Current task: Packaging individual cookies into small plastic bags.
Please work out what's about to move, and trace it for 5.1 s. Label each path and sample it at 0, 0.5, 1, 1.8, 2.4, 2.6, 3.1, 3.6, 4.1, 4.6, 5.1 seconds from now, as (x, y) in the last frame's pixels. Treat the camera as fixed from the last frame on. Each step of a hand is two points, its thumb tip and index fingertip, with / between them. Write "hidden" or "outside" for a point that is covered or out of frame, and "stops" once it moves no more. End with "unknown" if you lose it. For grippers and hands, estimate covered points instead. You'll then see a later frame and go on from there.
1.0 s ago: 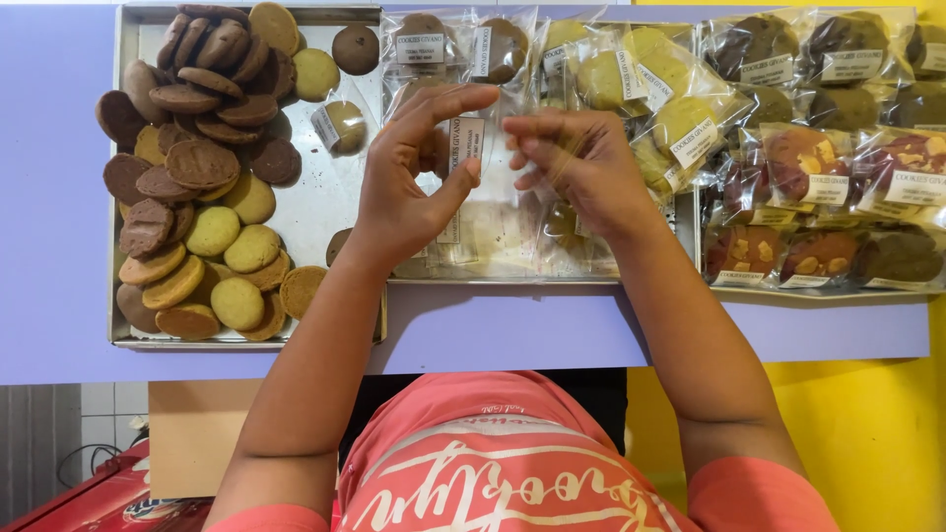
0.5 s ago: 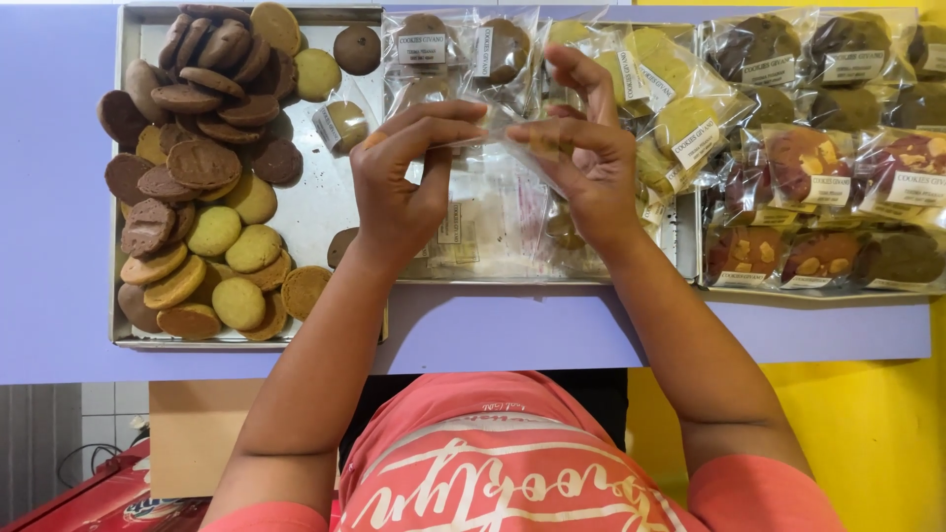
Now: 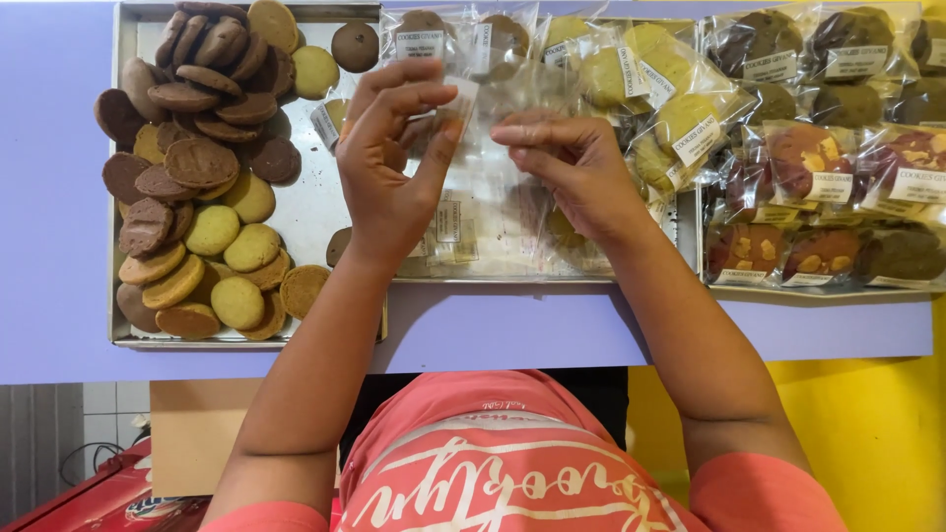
clear plastic bag with white label: (485, 118) (491, 125) (503, 133) (497, 133) (503, 119) (503, 117) (493, 114) (491, 117) (489, 121) (485, 125) (485, 138)
left hand: (455, 119)/(450, 94) (483, 139)/(481, 79) (506, 165)/(503, 93) (488, 155)/(493, 83) (496, 150)/(489, 79) (491, 149)/(479, 75) (489, 147)/(464, 63) (505, 159)/(466, 59) (505, 165)/(468, 59) (503, 171)/(472, 60) (495, 144)/(500, 87)
right hand: (508, 157)/(500, 133) (521, 154)/(500, 111) (509, 142)/(511, 106) (499, 155)/(502, 143) (515, 138)/(508, 138) (514, 135)/(511, 114) (509, 143)/(504, 128) (506, 148)/(495, 133) (514, 143)/(494, 131) (521, 161)/(483, 141) (518, 150)/(486, 132)

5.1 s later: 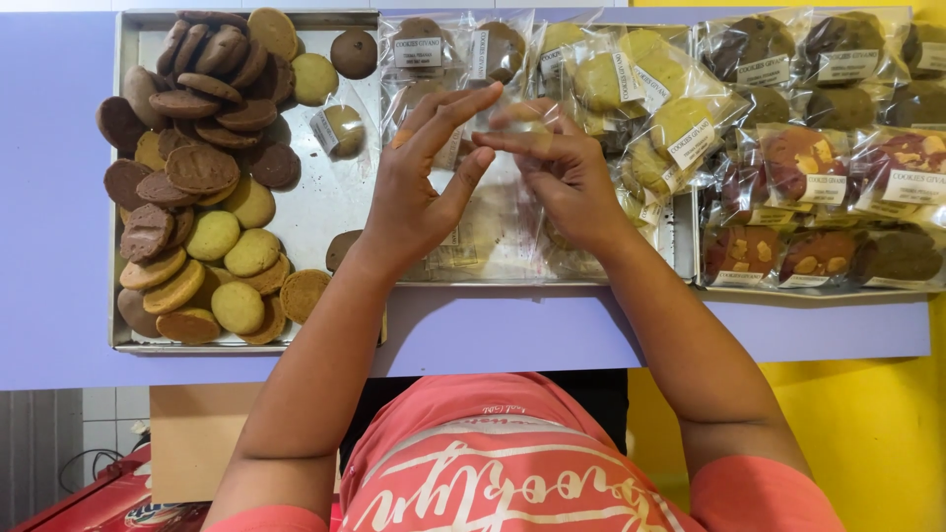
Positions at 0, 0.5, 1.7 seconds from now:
clear plastic bag with white label: (482, 140) (499, 161) (483, 134)
left hand: (492, 147)/(496, 90) (482, 142)/(480, 146) (480, 165)/(492, 169)
right hand: (515, 152)/(483, 135) (563, 115)/(570, 72) (270, 286)/(250, 276)

